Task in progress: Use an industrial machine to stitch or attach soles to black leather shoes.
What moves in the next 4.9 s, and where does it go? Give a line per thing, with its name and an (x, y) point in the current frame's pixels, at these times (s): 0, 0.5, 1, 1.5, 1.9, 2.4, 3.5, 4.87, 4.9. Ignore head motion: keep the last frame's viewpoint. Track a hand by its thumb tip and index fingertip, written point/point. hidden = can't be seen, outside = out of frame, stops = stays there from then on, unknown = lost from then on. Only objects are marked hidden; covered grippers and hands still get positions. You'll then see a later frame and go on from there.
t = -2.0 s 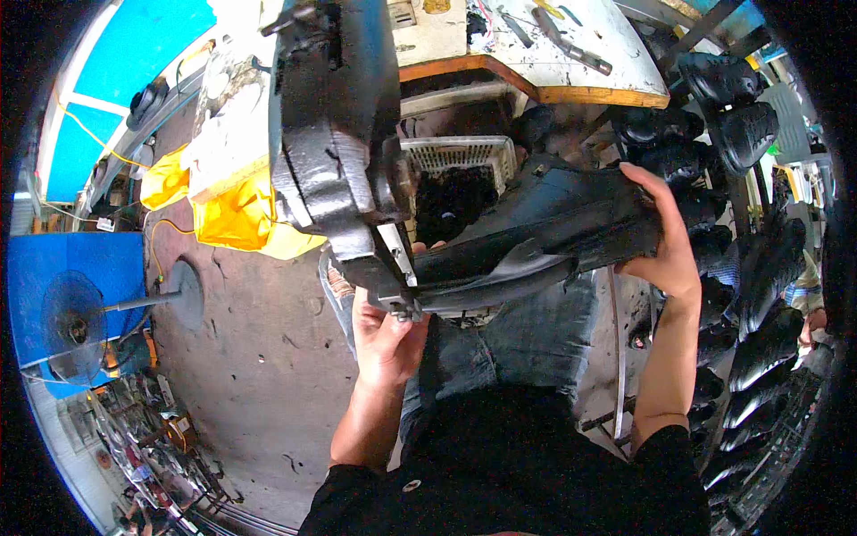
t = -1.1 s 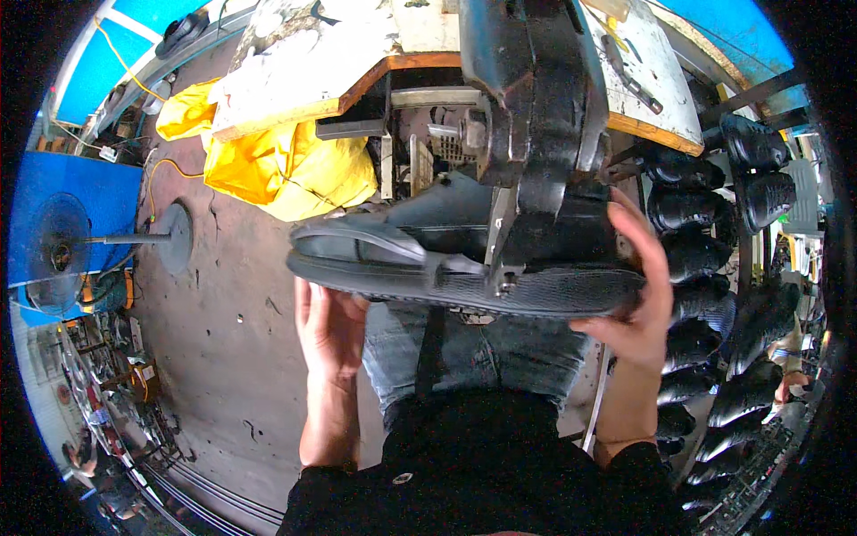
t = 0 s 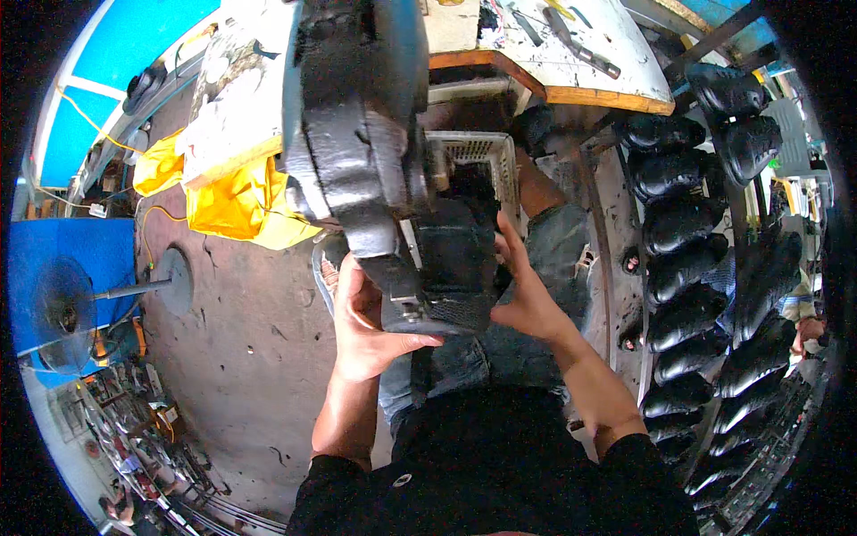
black leather shoe: (445, 268) (435, 273) (441, 266) (471, 268) (523, 266) (755, 340) (766, 218) stops
black leather shoe: (767, 275) (767, 275) (767, 275) (767, 275) (767, 275) (767, 275) (637, 313) (466, 261) (462, 262)
left hand: (449, 345)/(381, 237) (414, 326)/(345, 267) (441, 338)/(385, 268) (435, 332)/(371, 259) (417, 339)/(372, 272) (516, 323)/(527, 276) (504, 321)/(495, 257) (343, 335)/(315, 245) (336, 336)/(309, 245)
right hand: (474, 317)/(500, 220) (484, 314)/(464, 260) (489, 317)/(480, 257) (562, 301)/(553, 246) (610, 319)/(650, 227) (749, 440)/(786, 426) (679, 371)/(707, 341) (598, 295)/(626, 208) (591, 294)/(620, 209)

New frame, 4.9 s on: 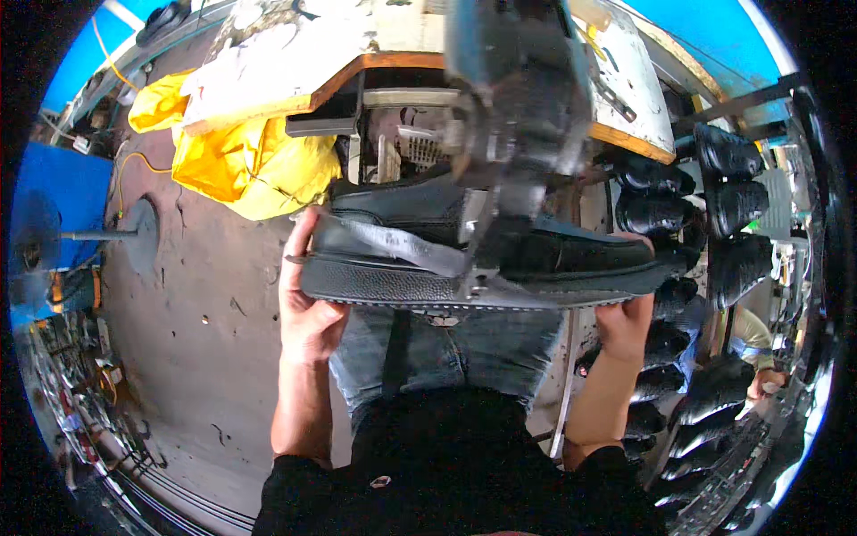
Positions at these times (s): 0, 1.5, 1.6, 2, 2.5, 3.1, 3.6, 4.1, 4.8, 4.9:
black leather shoe: (475, 257) (447, 261) (453, 261) (452, 270) (461, 269) (531, 247) (477, 259) (463, 266) (450, 263) (459, 268)
left hand: (336, 313)/(312, 215) (423, 326)/(359, 201) (437, 319)/(395, 197) (437, 311)/(427, 247) (429, 324)/(417, 243) (385, 296)/(385, 259) (319, 277)/(339, 261) (425, 322)/(410, 205) (446, 337)/(400, 235) (439, 334)/(401, 255)
right hand: (587, 306)/(621, 235) (471, 308)/(502, 237) (470, 303)/(497, 236) (449, 310)/(472, 235) (484, 320)/(497, 239) (610, 315)/(653, 201) (556, 336)/(602, 213) (468, 326)/(497, 214) (474, 334)/(493, 265) (504, 329)/(522, 267)

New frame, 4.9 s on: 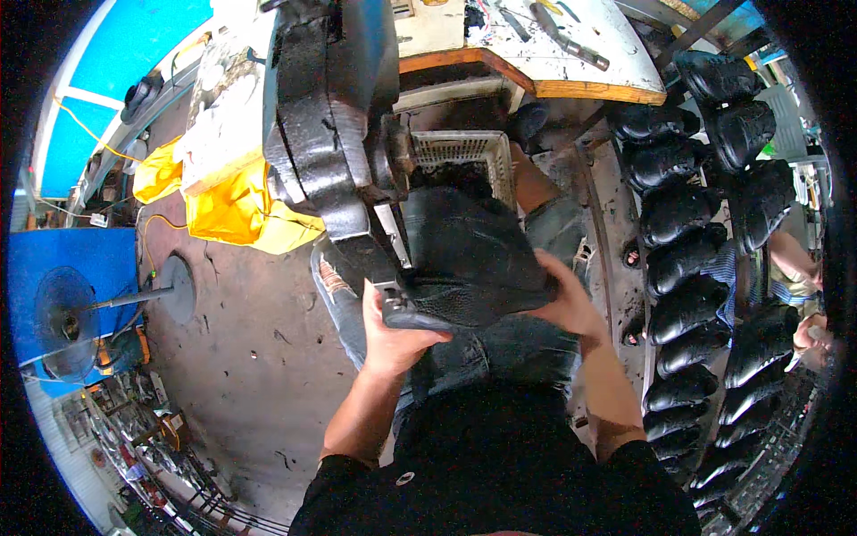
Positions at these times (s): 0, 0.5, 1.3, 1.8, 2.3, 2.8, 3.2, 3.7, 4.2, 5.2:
black leather shoe: (462, 265) (440, 274) (478, 257) (489, 247) (480, 254) (466, 256) (476, 256) (745, 374) (770, 271) (770, 271)
black leather shoe: (761, 342) (761, 342) (761, 342) (761, 342) (761, 342) (761, 342) (761, 342) (761, 342) (761, 342) (514, 259)
left hand: (450, 334)/(400, 264) (420, 331)/(363, 270) (450, 316)/(417, 274) (444, 321)/(415, 265) (462, 326)/(420, 251) (441, 328)/(406, 268) (436, 323)/(403, 260) (528, 347)/(544, 304) (503, 341)/(517, 308) (464, 335)/(401, 235)
right hand: (524, 317)/(530, 251) (517, 318)/(498, 267) (573, 300)/(569, 238) (610, 280)/(622, 198) (548, 304)/(550, 247) (525, 307)/(525, 253) (546, 310)/(548, 255) (725, 480)/(767, 459) (726, 330)/(767, 311) (640, 283)/(625, 243)

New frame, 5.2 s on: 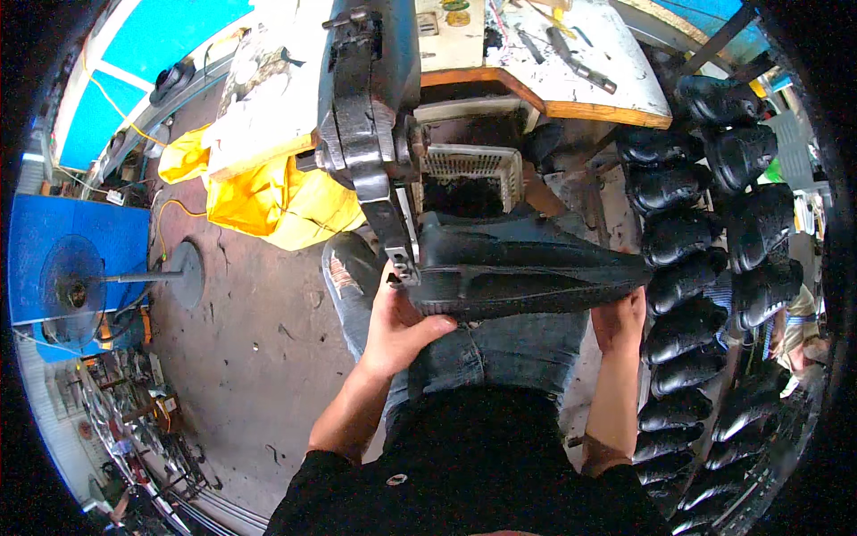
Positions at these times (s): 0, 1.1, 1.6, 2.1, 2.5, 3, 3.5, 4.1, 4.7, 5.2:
black leather shoe: (516, 268) (442, 252) (416, 253) (420, 267) (408, 256) (467, 259) (438, 262) (402, 274) (434, 267) (450, 262)
left hand: (458, 327)/(409, 234) (336, 302)/(302, 236) (332, 296)/(265, 249) (420, 298)/(377, 224) (400, 300)/(372, 251) (394, 290)/(371, 235) (375, 289)/(340, 232) (396, 311)/(368, 242) (442, 305)/(430, 240) (426, 313)/(412, 250)
right hand: (633, 294)/(622, 256) (528, 282)/(552, 199) (475, 285)/(498, 211) (435, 288)/(439, 220) (426, 296)/(425, 238) (514, 299)/(542, 227) (475, 292)/(497, 220) (424, 296)/(418, 236) (450, 302)/(455, 236) (465, 299)/(486, 218)

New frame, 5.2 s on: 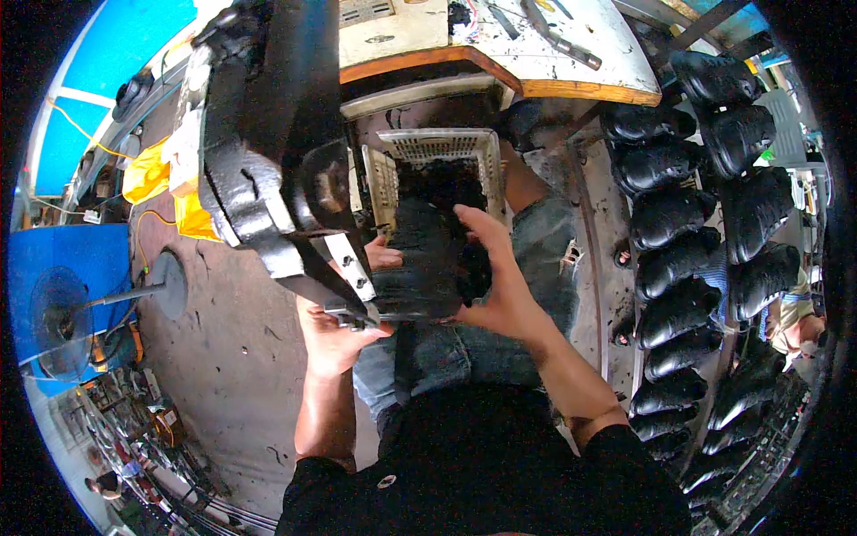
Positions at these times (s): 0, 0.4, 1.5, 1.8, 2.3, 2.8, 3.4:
black leather shoe: (426, 265) (438, 264) (509, 234) (489, 233) (385, 279) (388, 284) (454, 262)
left hand: (400, 335)/(380, 264) (383, 323)/(370, 258) (373, 316)/(368, 241) (353, 294)/(375, 266) (279, 310)/(297, 281) (389, 342)/(315, 238) (321, 308)/(268, 247)
right hand: (445, 303)/(462, 216) (490, 291)/(492, 211) (601, 301)/(651, 151) (579, 341)/(639, 134) (481, 343)/(502, 189) (426, 336)/(409, 218) (528, 348)/(592, 207)

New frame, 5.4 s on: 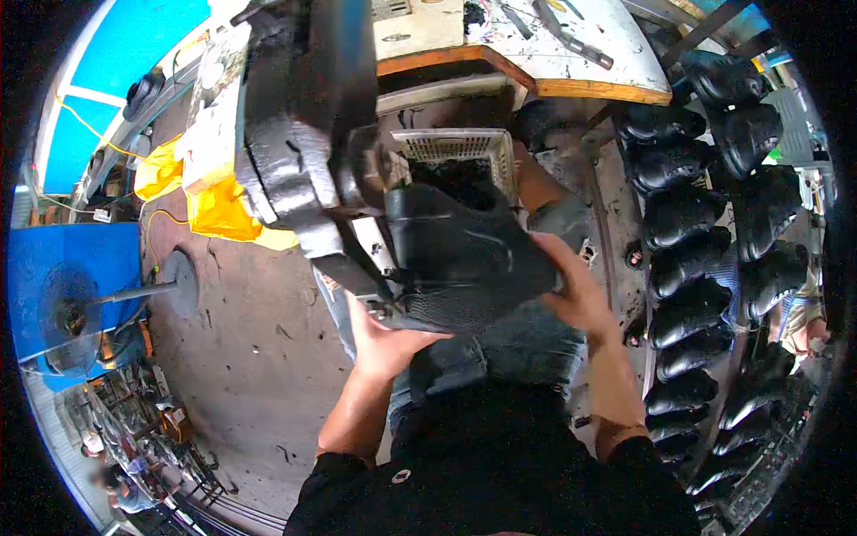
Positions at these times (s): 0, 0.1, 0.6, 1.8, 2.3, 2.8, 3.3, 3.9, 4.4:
black leather shoe: (462, 261) (444, 266) (445, 264) (440, 265) (443, 268) (508, 252) (490, 282) (604, 345) (686, 449)
left hand: (451, 325)/(378, 250) (426, 331)/(362, 268) (447, 341)/(360, 245) (438, 332)/(365, 246) (439, 331)/(369, 245) (443, 334)/(368, 261) (431, 371)/(404, 295) (483, 374)/(460, 305) (541, 362)/(565, 317)
right hand: (535, 303)/(531, 242) (512, 306)/(498, 251) (475, 320)/(472, 265) (508, 305)/(491, 244) (524, 308)/(501, 247) (616, 296)/(638, 217) (688, 197)/(634, 133) (772, 315)/(755, 217) (683, 500)/(739, 460)

